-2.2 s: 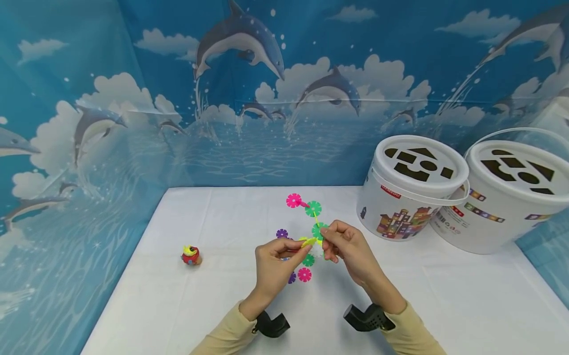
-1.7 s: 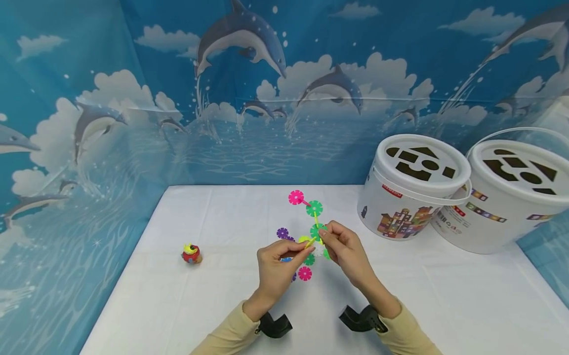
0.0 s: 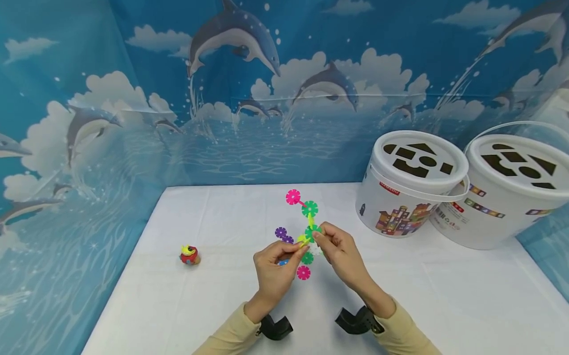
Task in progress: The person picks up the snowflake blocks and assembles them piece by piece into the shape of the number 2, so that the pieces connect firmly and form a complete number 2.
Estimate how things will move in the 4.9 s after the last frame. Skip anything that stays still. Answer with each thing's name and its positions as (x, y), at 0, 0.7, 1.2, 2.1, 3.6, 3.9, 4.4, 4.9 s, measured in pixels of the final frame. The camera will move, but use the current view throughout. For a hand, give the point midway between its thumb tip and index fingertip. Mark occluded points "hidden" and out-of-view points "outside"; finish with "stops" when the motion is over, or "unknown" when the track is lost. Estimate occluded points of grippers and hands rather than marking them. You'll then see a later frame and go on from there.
multicolored snowflake block chain: (309, 210) (315, 207) (313, 207) (310, 210) (309, 202) (311, 203) (318, 205) (327, 206)
yellow snowflake block: (304, 243) (303, 240) (304, 241) (305, 246) (325, 235) (330, 236) (345, 237) (356, 236)
left hand: (314, 250) (313, 244) (315, 247) (315, 254) (304, 265) (303, 274) (297, 277) (295, 279)
right hand: (325, 241) (329, 237) (326, 238) (327, 245) (338, 228) (343, 228) (349, 223) (358, 224)

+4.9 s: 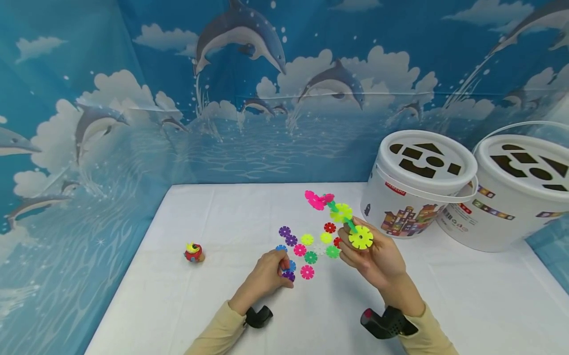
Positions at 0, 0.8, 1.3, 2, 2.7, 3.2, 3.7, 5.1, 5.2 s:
multicolored snowflake block chain: (333, 206) (326, 204) (328, 206) (322, 205) (310, 207) (312, 203) (321, 201) (296, 195) (294, 195)
yellow snowflake block: (361, 237) (350, 242) (357, 239) (349, 237) (328, 241) (321, 241) (319, 239) (308, 228) (309, 229)
purple snowflake block: (288, 275) (300, 264) (312, 260) (309, 261) (317, 261) (311, 255) (307, 251) (303, 240) (306, 240)
left hand: (299, 278) (312, 271) (325, 262) (319, 265) (325, 264) (319, 257) (314, 254) (311, 244) (311, 243)
right hand: (364, 224) (359, 232) (359, 223) (352, 223) (339, 232) (336, 234) (334, 238) (318, 247) (320, 246)

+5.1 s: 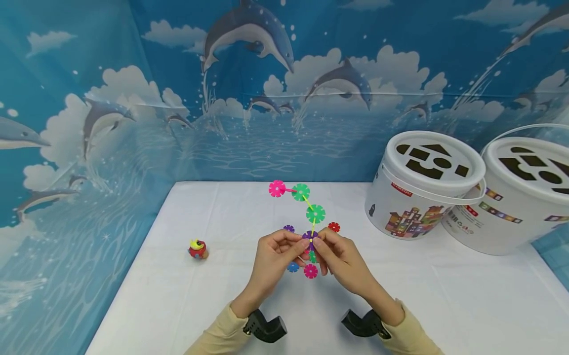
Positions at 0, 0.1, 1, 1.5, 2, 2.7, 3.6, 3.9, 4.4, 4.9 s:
multicolored snowflake block chain: (302, 194) (300, 194) (323, 197) (325, 203) (327, 203) (325, 201) (324, 189) (328, 187) (325, 187) (332, 190)
yellow snowflake block: (314, 228) (315, 228) (346, 217) (351, 219) (354, 220) (353, 222) (342, 212) (345, 210) (345, 210) (356, 208)
purple snowflake block: (310, 240) (313, 240) (354, 232) (363, 233) (366, 235) (362, 238) (344, 229) (347, 226) (350, 225) (368, 221)
blue snowflake block: (293, 267) (293, 267) (293, 267) (294, 262) (292, 261) (292, 262) (293, 260) (303, 255) (323, 246) (323, 249)
left hand: (316, 243) (317, 243) (312, 259) (310, 267) (308, 267) (308, 266) (308, 266) (315, 262) (329, 253) (328, 257)
right hand: (324, 247) (326, 246) (369, 232) (376, 232) (378, 232) (374, 237) (359, 229) (362, 228) (365, 227) (379, 222)

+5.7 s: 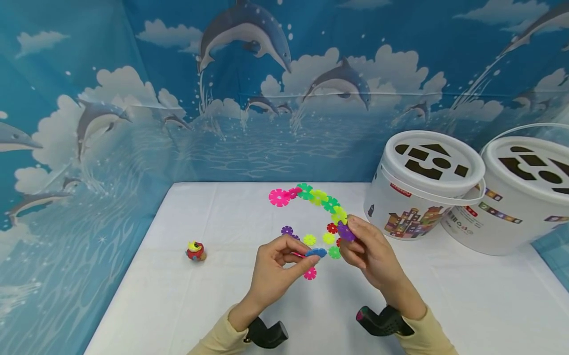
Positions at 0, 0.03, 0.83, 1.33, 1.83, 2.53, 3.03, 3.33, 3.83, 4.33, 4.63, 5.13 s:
multicolored snowflake block chain: (317, 197) (317, 196) (311, 199) (314, 200) (322, 198) (327, 201) (329, 206) (324, 201) (324, 196) (320, 199) stops
yellow snowflake block: (340, 216) (338, 216) (322, 222) (323, 225) (328, 225) (352, 220) (357, 224) (347, 222) (331, 221) (327, 225) stops
purple snowflake block: (345, 232) (343, 232) (322, 236) (321, 238) (323, 239) (364, 234) (371, 239) (353, 238) (327, 236) (323, 239) stops
blue snowflake block: (317, 252) (317, 253) (312, 248) (311, 251) (310, 250) (307, 245) (306, 245) (310, 249) (313, 250) (312, 250) (315, 252) (317, 253)
right hand: (360, 232) (357, 233) (336, 240) (334, 244) (338, 245) (377, 236) (385, 240) (367, 239) (343, 242) (338, 245) stops

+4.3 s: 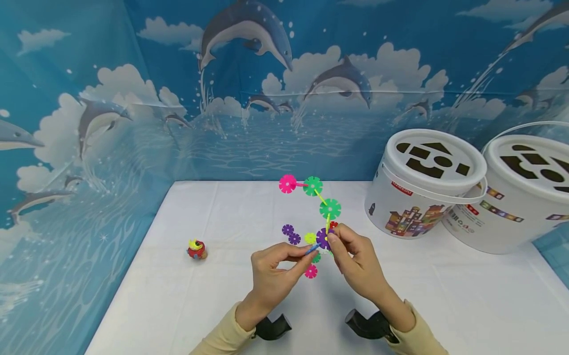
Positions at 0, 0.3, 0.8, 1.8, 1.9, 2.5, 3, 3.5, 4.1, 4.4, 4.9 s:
multicolored snowflake block chain: (321, 197) (319, 196) (318, 197) (315, 199) (314, 198) (311, 200) (328, 190) (335, 195) (333, 204) (325, 207) (321, 202)
yellow snowflake block: (328, 224) (328, 223) (328, 224) (325, 224) (325, 224) (325, 223) (346, 212) (357, 215) (358, 220) (351, 223) (345, 222)
purple snowflake block: (325, 238) (325, 237) (325, 239) (324, 238) (323, 238) (324, 238) (349, 227) (364, 229) (371, 234) (360, 238) (347, 239)
blue snowflake block: (313, 248) (316, 250) (318, 251) (316, 250) (316, 250) (320, 250) (350, 241) (371, 244) (381, 246) (367, 253) (350, 253)
left hand: (322, 253) (325, 258) (326, 260) (323, 254) (324, 255) (329, 259) (321, 251) (303, 241) (298, 249) stops
right hand: (339, 243) (339, 243) (338, 245) (337, 243) (337, 242) (339, 241) (363, 230) (377, 231) (379, 233) (367, 231) (364, 237)

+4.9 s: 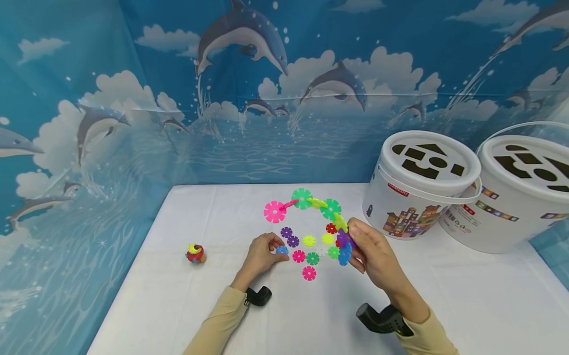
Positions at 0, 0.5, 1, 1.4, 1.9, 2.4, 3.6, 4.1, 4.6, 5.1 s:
multicolored snowflake block chain: (317, 203) (327, 187) (334, 181) (328, 187) (322, 191) (318, 195) (310, 192) (312, 189) (325, 181) (326, 181)
yellow snowflake block: (340, 223) (342, 210) (347, 206) (341, 211) (336, 214) (333, 218) (316, 205) (318, 202) (330, 192) (332, 190)
purple snowflake block: (343, 240) (340, 224) (345, 221) (338, 227) (335, 229) (332, 232) (321, 218) (323, 214) (335, 204) (338, 202)
blue snowflake block: (346, 253) (336, 235) (340, 233) (334, 239) (328, 241) (327, 243) (314, 231) (318, 228) (330, 217) (333, 216)
blue snowflake block: (282, 251) (283, 248) (313, 251) (320, 259) (318, 252) (319, 257) (307, 243) (312, 240) (323, 229) (328, 228)
left hand: (294, 252) (294, 249) (319, 253) (324, 259) (322, 254) (325, 257) (314, 243) (315, 239) (326, 265) (322, 276)
right hand: (359, 238) (355, 228) (360, 226) (354, 230) (349, 234) (346, 235) (325, 247) (326, 247) (338, 235) (342, 235)

